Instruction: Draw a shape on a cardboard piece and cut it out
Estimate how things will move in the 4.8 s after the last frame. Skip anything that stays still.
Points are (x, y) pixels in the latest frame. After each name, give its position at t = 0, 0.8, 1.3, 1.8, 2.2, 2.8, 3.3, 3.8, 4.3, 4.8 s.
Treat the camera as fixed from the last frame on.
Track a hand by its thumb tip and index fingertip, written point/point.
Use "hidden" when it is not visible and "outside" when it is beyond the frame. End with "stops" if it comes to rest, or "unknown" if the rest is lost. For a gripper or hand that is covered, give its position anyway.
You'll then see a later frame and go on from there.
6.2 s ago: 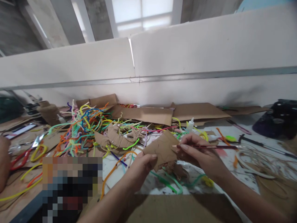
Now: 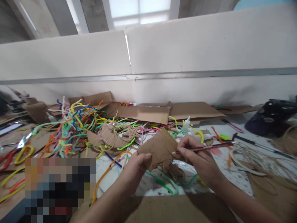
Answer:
red pencil: (204, 148) (205, 148) (204, 149) (203, 150) (208, 161) (202, 160) (200, 162) stops
left hand: (153, 155)/(157, 149) (152, 155)/(156, 146) (153, 155)/(156, 145) (153, 155)/(156, 144) (153, 155)/(155, 142) (153, 155)/(156, 143) (154, 156)/(157, 144) (154, 155)/(156, 142) (154, 155)/(156, 143) (155, 156)/(156, 157)
right hand: (177, 147)/(182, 154) (177, 147)/(181, 154) (178, 148)/(181, 155) (177, 149)/(180, 156) (176, 153)/(177, 160) (173, 153)/(174, 160) (172, 155)/(173, 162) (171, 157)/(173, 165) (171, 158)/(173, 167) (172, 157)/(172, 163)

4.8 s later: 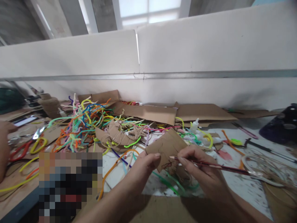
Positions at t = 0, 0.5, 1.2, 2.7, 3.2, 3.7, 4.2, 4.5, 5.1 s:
red pencil: (210, 166) (209, 166) (210, 166) (209, 165) (209, 165) (211, 165) (212, 165) (212, 164) (220, 159)
left hand: (162, 155)/(164, 156) (163, 158)/(161, 154) (165, 158)/(165, 152) (164, 157)/(164, 150) (164, 157)/(165, 152) (163, 157)/(165, 149) (164, 157)/(165, 149) (163, 158)/(163, 152) (162, 155)/(163, 148)
right hand: (180, 158)/(180, 164) (178, 158)/(177, 163) (179, 158)/(181, 167) (178, 159)/(180, 167) (179, 159)/(182, 168) (180, 159)/(183, 169) (181, 158)/(184, 168) (180, 159)/(183, 168) (188, 151)/(189, 158)

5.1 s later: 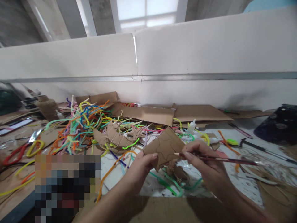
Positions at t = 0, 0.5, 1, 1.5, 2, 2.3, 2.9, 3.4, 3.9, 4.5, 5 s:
small brown cardboard piece: (164, 147) (163, 146) (164, 146) (163, 147) (163, 147) (163, 147) (163, 146) (164, 147) (164, 147) (166, 152) (168, 158)
red pencil: (216, 159) (218, 155) (213, 157) (214, 156) (215, 155) (215, 156) (214, 156) (213, 156) (213, 155) (212, 158) (209, 159)
left hand: (159, 155)/(161, 149) (159, 154)/(160, 144) (159, 154)/(159, 142) (159, 154)/(160, 144) (158, 154)/(160, 145) (158, 155)/(159, 153) (158, 155)/(159, 150) (158, 155)/(159, 150) (158, 154)/(160, 152) (161, 160)/(161, 155) (163, 165)/(164, 155)
right hand: (185, 151)/(186, 158) (187, 148)/(188, 156) (183, 150)/(184, 159) (184, 149)/(186, 158) (186, 149)/(187, 157) (186, 149)/(187, 157) (185, 148)/(187, 156) (184, 150)/(185, 158) (184, 149)/(186, 157) (182, 150)/(180, 151) (182, 153)/(183, 158)

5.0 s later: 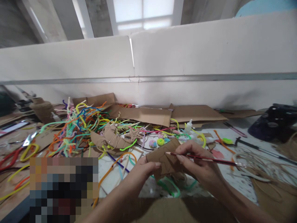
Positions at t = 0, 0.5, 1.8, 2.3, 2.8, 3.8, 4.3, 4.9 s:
small brown cardboard piece: (165, 159) (165, 159) (166, 160) (166, 160) (166, 160) (166, 159) (167, 155) (160, 154)
red pencil: (204, 159) (204, 159) (204, 156) (205, 156) (206, 156) (208, 157) (221, 156) (183, 163)
right hand: (179, 154)/(179, 158) (178, 153)/(179, 158) (179, 149)/(179, 154) (180, 149)/(181, 155) (181, 149)/(182, 155) (183, 152)/(185, 156) (191, 138)/(186, 137) (180, 146)/(171, 139)

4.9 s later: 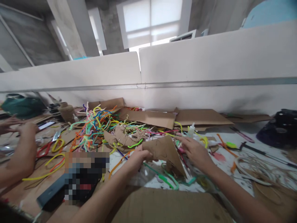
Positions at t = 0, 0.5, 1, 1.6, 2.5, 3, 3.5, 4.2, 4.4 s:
small brown cardboard piece: (161, 151) (175, 155) (192, 167) (175, 155) (179, 162) (172, 151) (173, 158) (175, 161) (178, 164)
red and yellow handled scissors: hidden hidden outside outside (255, 216) (218, 188) (197, 170) (198, 174) (198, 174)
left hand: (151, 156)/(154, 148) (162, 154)/(163, 151) (180, 170)/(178, 166) (170, 162)/(167, 154) (171, 166)/(169, 160) (166, 156)/(163, 151) (172, 165)/(167, 158) (171, 165)/(168, 158) (175, 169)/(174, 161)
right hand: (180, 145)/(173, 140) (180, 147)/(175, 150) (237, 170)/(222, 161) outside unknown

